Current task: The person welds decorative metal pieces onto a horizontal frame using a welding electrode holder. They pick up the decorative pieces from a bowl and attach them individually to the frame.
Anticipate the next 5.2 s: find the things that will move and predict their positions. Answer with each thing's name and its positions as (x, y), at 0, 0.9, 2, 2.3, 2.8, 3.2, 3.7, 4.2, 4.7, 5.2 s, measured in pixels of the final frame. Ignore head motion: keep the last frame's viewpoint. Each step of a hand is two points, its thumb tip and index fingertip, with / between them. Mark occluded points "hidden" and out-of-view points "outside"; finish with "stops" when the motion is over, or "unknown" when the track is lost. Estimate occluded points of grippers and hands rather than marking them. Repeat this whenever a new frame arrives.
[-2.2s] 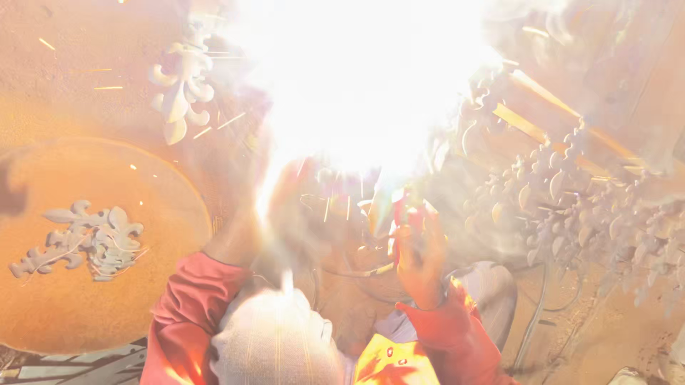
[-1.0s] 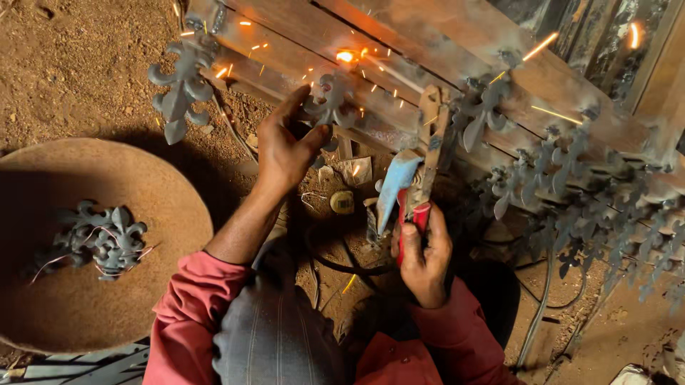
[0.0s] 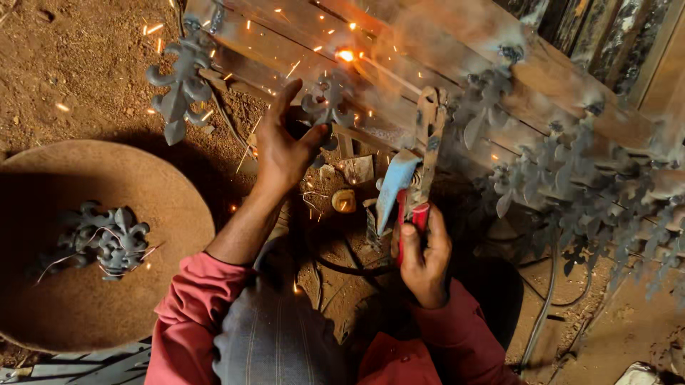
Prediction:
blue and red welding electrode holder: (413, 171) (417, 170) (459, 207) (437, 221) (459, 194) (553, 201) (545, 239) (443, 323) (348, 291) (334, 268)
gray metal fleur-de-lis ornament: hidden hidden hidden hidden (73, 230) (23, 203) (23, 169) (88, 12) (161, 129) (182, 136)
left hand: (324, 127)/(299, 80) (322, 129)/(296, 82) (185, 159)/(174, 154) (102, 240)/(55, 250) (96, 230)/(83, 226) (33, 200)/(25, 207) (15, 198)/(10, 169) (79, 41)/(64, 15) (145, 153)/(136, 116) (172, 192)/(133, 141)
right hand: (406, 224)/(410, 200) (409, 224)/(412, 197) (428, 246)/(442, 213) (416, 239)/(418, 208) (433, 228)/(417, 211) (505, 243)/(512, 204) (491, 266)/(503, 232) (404, 333)/(417, 295) (241, 259)/(282, 243) (204, 260)/(248, 240)

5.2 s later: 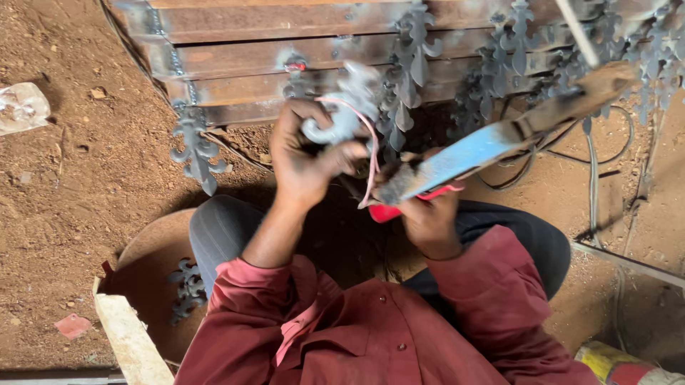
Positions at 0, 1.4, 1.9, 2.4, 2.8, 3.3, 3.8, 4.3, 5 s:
blue and red welding electrode holder: (487, 148) (462, 154) (400, 124) (401, 118) (401, 116) (390, 111) (385, 108) (382, 109) (379, 107)
gray metal fleur-de-lis ornament: (348, 109) (309, 77) stops
left hand: (357, 149)/(323, 129) (300, 84)/(299, 81) (296, 81)/(296, 86) (299, 84)/(291, 73) (297, 86)/(288, 78) (298, 86)/(287, 84) stops
right hand: (389, 192)/(412, 163) (441, 194)/(436, 162) (364, 204)/(400, 152) (364, 197)/(403, 146) (362, 197)/(411, 149) (354, 191)/(404, 145) (353, 190)/(402, 142) stops

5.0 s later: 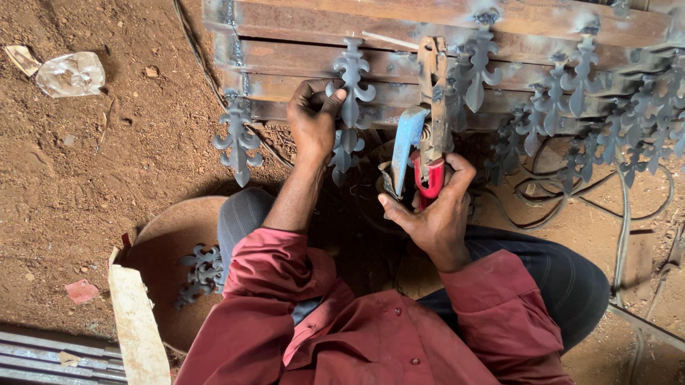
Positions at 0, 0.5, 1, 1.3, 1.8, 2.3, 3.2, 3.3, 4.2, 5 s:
blue and red welding electrode holder: (423, 124) (426, 121) (417, 119) (415, 118) (415, 119) (415, 116) (413, 117) (414, 116) (422, 115) (416, 110)
right hand: (381, 198)/(439, 157) (385, 192)/(441, 155) (380, 195)/(437, 155) (378, 193)/(435, 154) (379, 195)/(435, 155) (379, 194)/(433, 154) (375, 195)/(427, 152) (378, 196)/(431, 155) (383, 198)/(438, 157) (380, 189)/(418, 148)

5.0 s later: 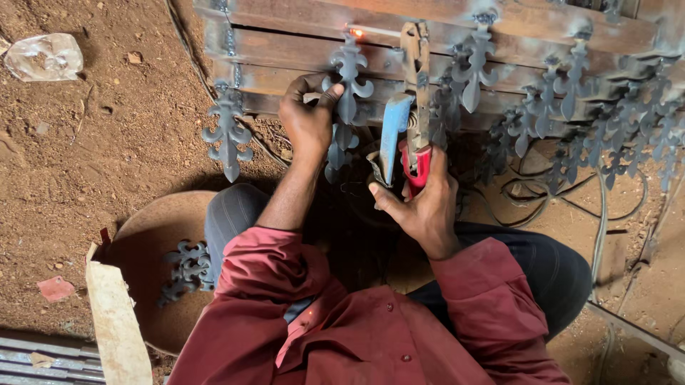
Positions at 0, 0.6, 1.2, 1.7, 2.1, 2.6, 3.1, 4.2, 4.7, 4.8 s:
blue and red welding electrode holder: (409, 109) (403, 107) (412, 106) (409, 109) (410, 109) (413, 106) (412, 107) (413, 107) (426, 105) (425, 106)
left hand: (339, 88)/(325, 82) (327, 100)/(302, 87) (355, 104)/(329, 86) (357, 104)/(334, 91) (362, 105)/(338, 91) (364, 106)/(328, 83) stops
right hand: (372, 187)/(410, 146) (370, 184)/(407, 146) (375, 184)/(411, 141) (373, 185)/(412, 144) (373, 185)/(419, 134) (374, 185)/(424, 129) (374, 182)/(435, 122) (375, 184)/(436, 126) (383, 180)/(448, 120) (384, 181)/(445, 122)

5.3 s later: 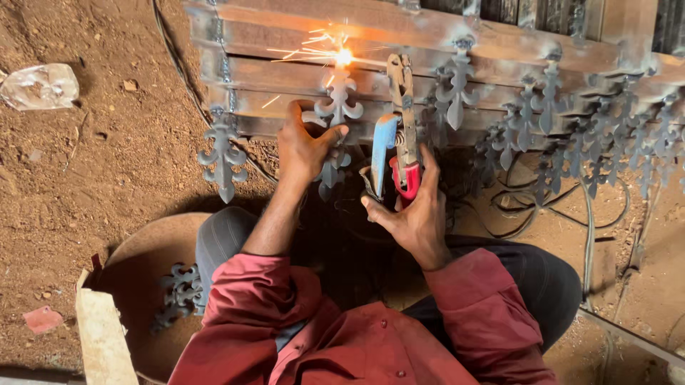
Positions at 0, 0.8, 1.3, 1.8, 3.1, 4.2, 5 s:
blue and red welding electrode holder: (397, 130) (398, 126) (391, 128) (510, 162) (528, 183) (557, 215) (575, 215)
gray metal fleur-de-lis ornament: (338, 102) (333, 99) (333, 97) (336, 91) (304, 78) stops
gray metal fleur-de-lis ornament: hidden hidden hidden hidden outside (194, 249) (339, 48)
left hand: (345, 127)/(316, 110) (339, 126)/(312, 111) (340, 128)/(308, 107) (339, 123)/(304, 104) (216, 378)/(206, 383) (197, 236)/(170, 242) (341, 66)/(315, 50)
right hand: (364, 200)/(420, 143) (363, 197)/(420, 138) (358, 203)/(417, 145) (459, 215)/(470, 164) (503, 227)/(486, 222) (518, 265)/(525, 226) (522, 257)/(542, 223)

